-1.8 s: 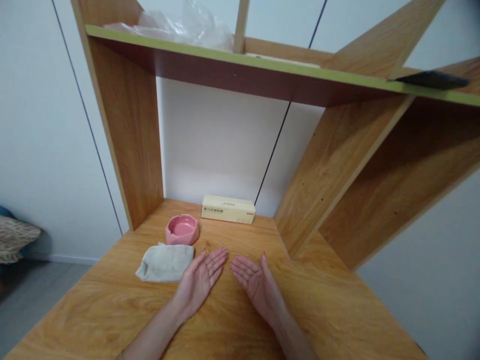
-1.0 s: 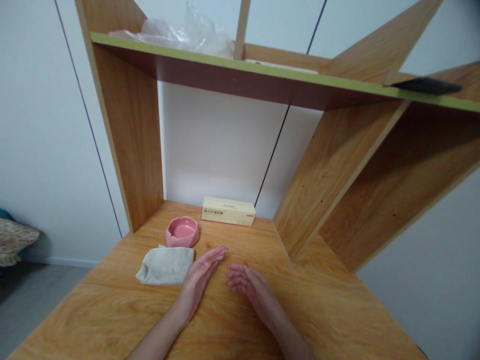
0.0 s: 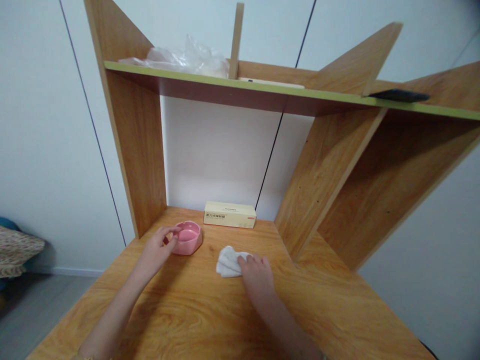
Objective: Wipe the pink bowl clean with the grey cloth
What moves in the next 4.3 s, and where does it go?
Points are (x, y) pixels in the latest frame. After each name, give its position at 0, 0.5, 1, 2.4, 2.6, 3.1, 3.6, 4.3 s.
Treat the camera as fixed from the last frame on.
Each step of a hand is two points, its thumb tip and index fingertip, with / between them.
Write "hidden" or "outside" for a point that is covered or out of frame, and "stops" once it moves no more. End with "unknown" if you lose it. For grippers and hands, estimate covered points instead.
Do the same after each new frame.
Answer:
pink bowl: (187, 238) (188, 237) (223, 257) (214, 247) (212, 249) (213, 252) (218, 256) (226, 261)
grey cloth: (231, 262) (254, 263) (242, 256) (227, 267) (233, 266) (235, 261) (248, 263) (242, 253)
left hand: (178, 236)/(182, 232) (189, 246)/(189, 249) (221, 252)/(222, 258) (204, 249)/(202, 254) stops
right hand: (246, 266)/(240, 266) (259, 257)/(257, 257) (243, 252)/(240, 244) (210, 281)/(202, 278) (218, 280)/(211, 283) (238, 258)/(233, 253) (257, 251)/(253, 245) (244, 258)/(237, 250)

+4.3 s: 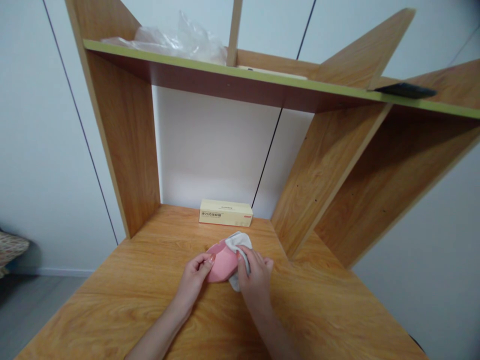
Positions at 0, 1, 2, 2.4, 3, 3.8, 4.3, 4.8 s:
pink bowl: (222, 262) (205, 244) (216, 258) (216, 258) (210, 260) (214, 257) (217, 255) (222, 260)
grey cloth: (239, 254) (227, 265) (232, 269) (234, 271) (233, 276) (241, 268) (234, 277) (235, 282)
left hand: (216, 259)/(218, 264) (192, 252)/(189, 256) (204, 251)/(206, 256) (211, 258)/(212, 264) (197, 251)/(193, 239) unknown
right hand: (240, 258)/(234, 251) (210, 278)/(204, 276) unknown

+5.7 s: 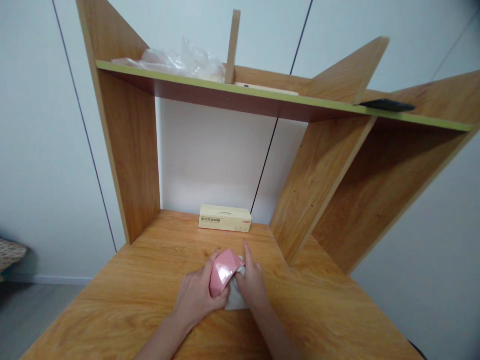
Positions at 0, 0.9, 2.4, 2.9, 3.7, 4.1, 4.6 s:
pink bowl: (224, 270) (222, 267) (224, 259) (221, 268) (226, 257) (217, 263) (223, 270)
grey cloth: (235, 294) (235, 298) (232, 301) (236, 301) (231, 303) (233, 300) (236, 305)
left hand: (222, 287)/(216, 252) (223, 282)/(216, 256) (227, 284)/(213, 250) (223, 283)/(215, 255) (225, 278)/(215, 254) (218, 276)/(211, 259) (222, 286)/(217, 258)
right hand: (241, 270)/(245, 242) (240, 266)/(247, 245) (238, 266)/(240, 249) (241, 265)/(249, 244) (238, 265)/(236, 258) (236, 265)/(242, 250) (242, 271)/(240, 251)

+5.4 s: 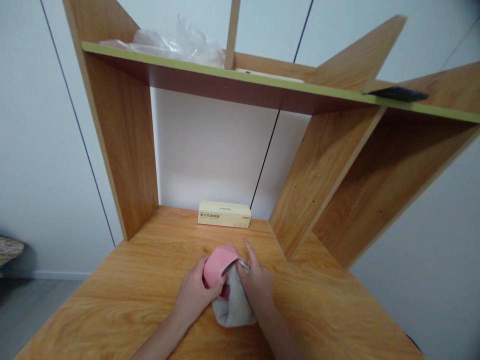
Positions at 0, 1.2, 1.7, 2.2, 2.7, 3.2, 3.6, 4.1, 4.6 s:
left hand: (222, 277)/(216, 261) (222, 282)/(216, 258) (225, 279)/(217, 256) (219, 271)/(215, 256) (214, 264)/(213, 256) (224, 278)/(218, 256) (221, 274)/(215, 251) (223, 279)/(214, 253) (219, 277)/(214, 249)
right hand: (240, 262)/(245, 245) (241, 263)/(236, 256) (239, 260)/(233, 263) (238, 259)/(237, 250) (231, 261)/(240, 244) (239, 262)/(246, 239) (238, 256)/(235, 253) (236, 258)/(236, 250) (236, 261)/(232, 250)

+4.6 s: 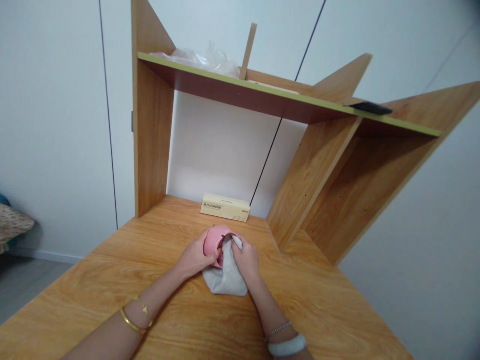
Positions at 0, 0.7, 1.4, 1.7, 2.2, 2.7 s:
right hand: (234, 242)/(231, 234) (236, 239)/(241, 231) (232, 241)/(229, 239) stops

